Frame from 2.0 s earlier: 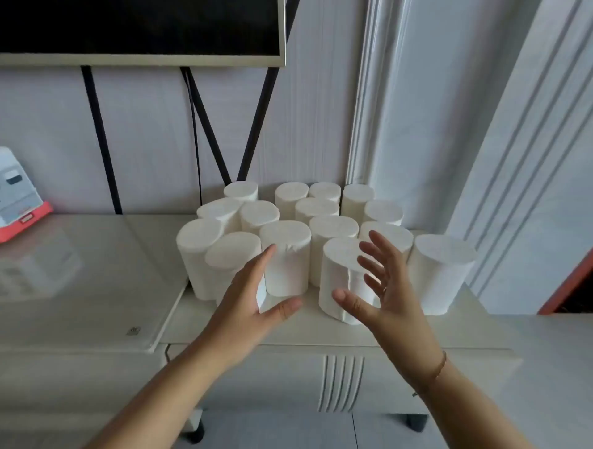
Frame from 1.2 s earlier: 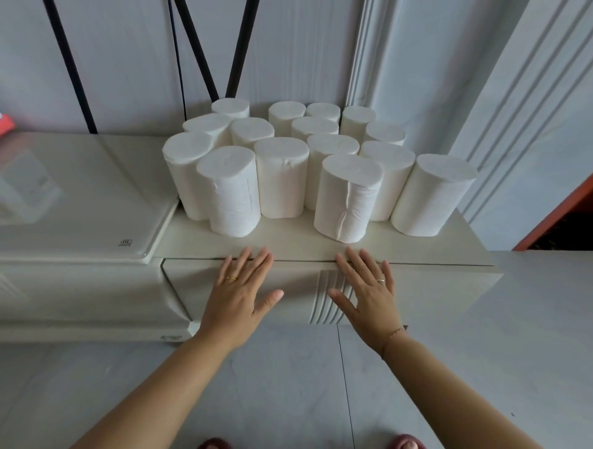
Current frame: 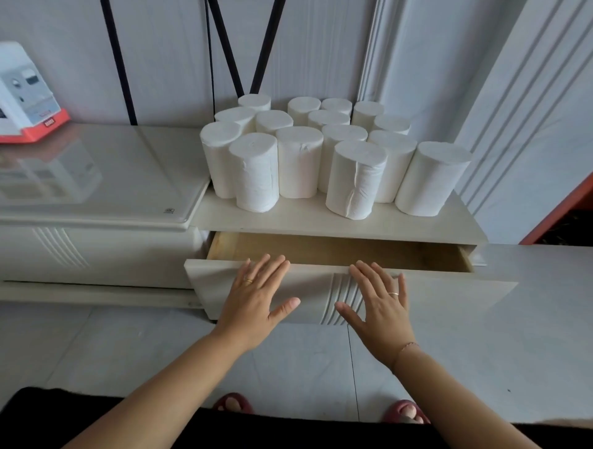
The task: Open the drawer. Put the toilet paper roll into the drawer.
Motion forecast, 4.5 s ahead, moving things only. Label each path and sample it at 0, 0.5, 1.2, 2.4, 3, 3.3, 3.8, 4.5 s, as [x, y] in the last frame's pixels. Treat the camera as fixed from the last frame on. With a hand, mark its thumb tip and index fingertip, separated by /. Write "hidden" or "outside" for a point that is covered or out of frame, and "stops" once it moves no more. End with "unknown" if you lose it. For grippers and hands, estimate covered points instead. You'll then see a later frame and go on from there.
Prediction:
wooden drawer with white front: [335, 280] [344, 308] [347, 330] [333, 335] stops
white toilet paper roll: [255, 172] [255, 172] [255, 172] [255, 172] [255, 172] [255, 175] [268, 260] [270, 290]
left hand: [296, 296]/[287, 257] [305, 331]/[299, 308] [304, 379]/[299, 355] [243, 262]/[233, 240] [233, 275]/[220, 242] [234, 273]/[219, 242] [216, 257]/[216, 239] [226, 264]/[216, 238]
right hand: [336, 298]/[351, 262] [339, 339]/[355, 314] [352, 389]/[360, 365] [265, 233]/[291, 205] [237, 173]/[269, 148] [232, 183]/[272, 148] [250, 285]/[273, 232] [269, 306]/[282, 244]

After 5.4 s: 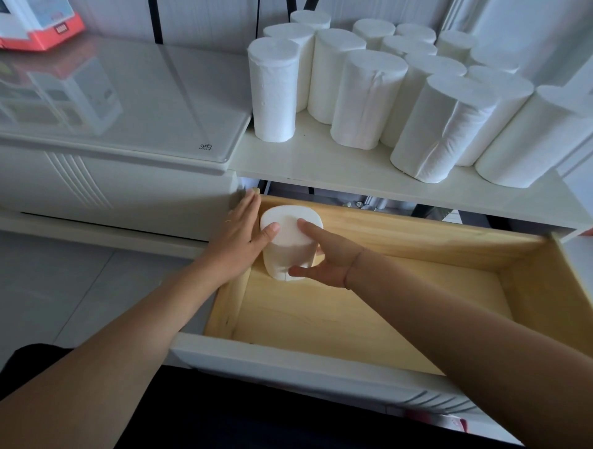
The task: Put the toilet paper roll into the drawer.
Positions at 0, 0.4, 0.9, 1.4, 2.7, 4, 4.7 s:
white toilet paper roll: [289, 243] [285, 235] [292, 225] stops
white toilet paper roll: [442, 128] [442, 128] [442, 128] [442, 128] [348, 259] [287, 274] [273, 275]
left hand: [277, 222]/[260, 187] [275, 223]/[269, 190] [276, 226]/[271, 193] [283, 228]/[283, 193] [283, 228]/[283, 195] stops
right hand: [295, 221]/[300, 235] [283, 214]/[289, 232] [355, 185]/[382, 185] [411, 150]/[461, 134] [351, 292]/[349, 244] [288, 256]/[290, 271] [278, 250]/[289, 274]

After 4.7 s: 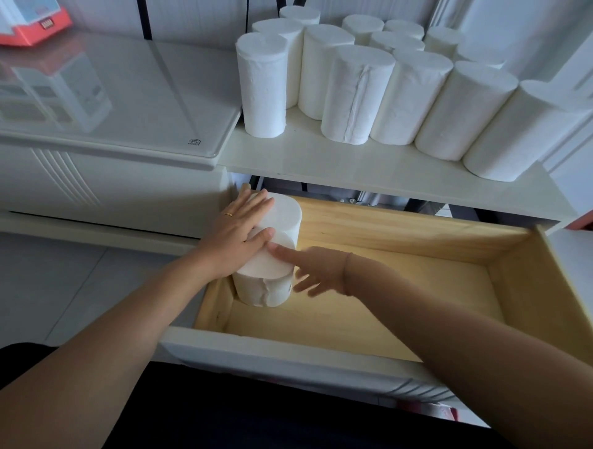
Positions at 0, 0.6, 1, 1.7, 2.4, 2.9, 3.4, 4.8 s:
white toilet paper roll: [263, 85] [263, 85] [263, 82] [285, 124] [333, 231] [326, 245] [325, 247] [270, 313]
right hand: [268, 245]/[281, 269] [266, 130]/[306, 104] [243, 107]/[289, 75] [264, 157]/[294, 112] [320, 260]/[334, 215] [319, 277]/[337, 223] [329, 215]/[318, 212] [282, 306]/[283, 324]

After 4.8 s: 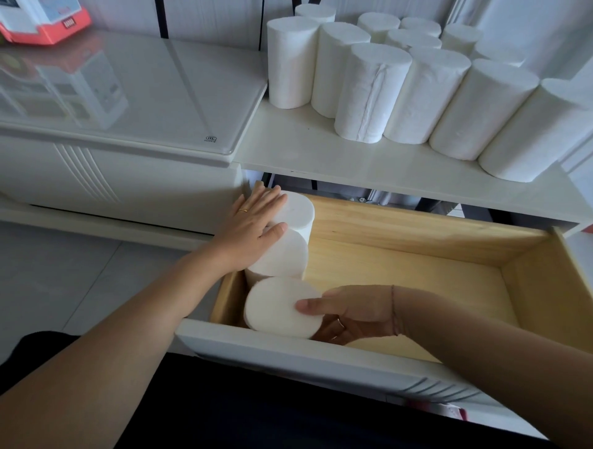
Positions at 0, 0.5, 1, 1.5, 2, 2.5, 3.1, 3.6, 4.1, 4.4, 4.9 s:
white toilet paper roll: [283, 308] [262, 305] stops
white toilet paper roll: [371, 93] [371, 93] [371, 93] [368, 92] [338, 100] [358, 145] [353, 240] [345, 249] [341, 242] [338, 236] [339, 235]
left hand: [282, 219]/[284, 189] [282, 219]/[285, 189] [281, 215]/[284, 188] [288, 219]/[289, 186] [289, 218]/[289, 186] [290, 220]/[290, 186] [290, 219]/[293, 188] [289, 219]/[293, 187] [288, 220]/[295, 190] [290, 218]/[298, 189] [335, 228]/[337, 192]
right hand: [295, 302]/[294, 320] [275, 298]/[275, 312] [330, 177]/[348, 168] [347, 111]/[389, 95] [316, 120]/[350, 94] [337, 177]/[350, 135] [347, 272]/[350, 228] [352, 246]/[355, 229] [342, 236]/[342, 237] [341, 226]/[344, 235] [341, 229]/[341, 236]

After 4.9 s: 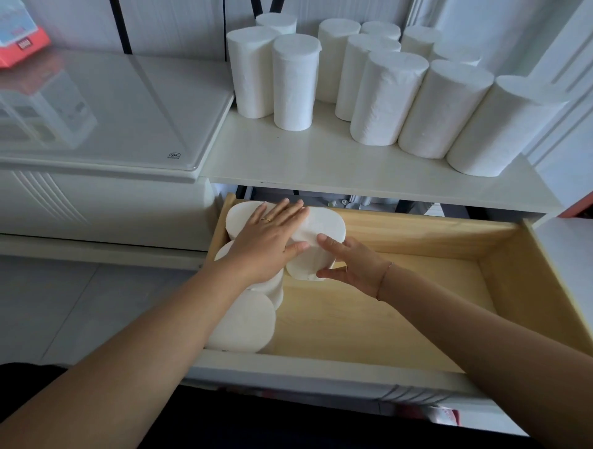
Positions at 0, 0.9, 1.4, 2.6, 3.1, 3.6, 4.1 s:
white toilet paper roll: [295, 82] [295, 82] [296, 81] [394, 221] [369, 255] [370, 261] [360, 283]
left hand: [308, 236]/[308, 200] [288, 214]/[273, 175] [291, 216]/[274, 177] [317, 241]/[315, 203] stops
right hand: [315, 236]/[318, 243] [283, 107]/[322, 85] [276, 97]/[311, 66] [373, 251]/[374, 203] [356, 281]/[374, 225] [371, 276]/[373, 226] [359, 252]/[381, 263]

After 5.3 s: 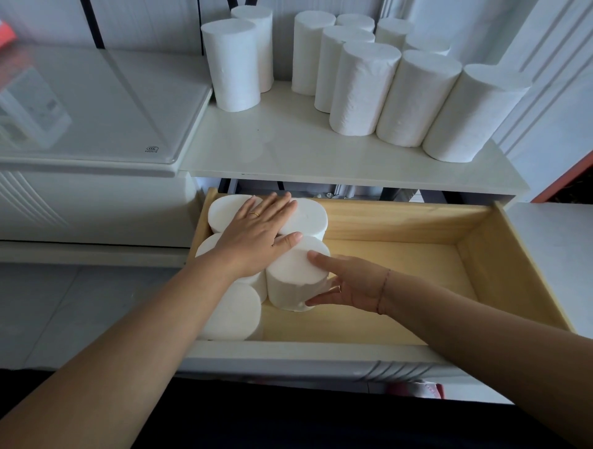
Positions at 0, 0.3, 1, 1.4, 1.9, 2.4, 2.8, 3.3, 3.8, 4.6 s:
white toilet paper roll: [362, 89] [362, 89] [362, 89] [357, 86] [353, 107] [386, 182] [358, 246] [364, 246] [364, 248] [345, 315]
right hand: [306, 255]/[302, 268] [305, 251]/[301, 269] [345, 116]/[380, 106] [326, 96]/[385, 87] [330, 122]/[370, 101] [365, 220]/[370, 176] [354, 278]/[359, 218] [366, 284]/[363, 223] [361, 233]/[353, 223] [350, 302]/[358, 327]

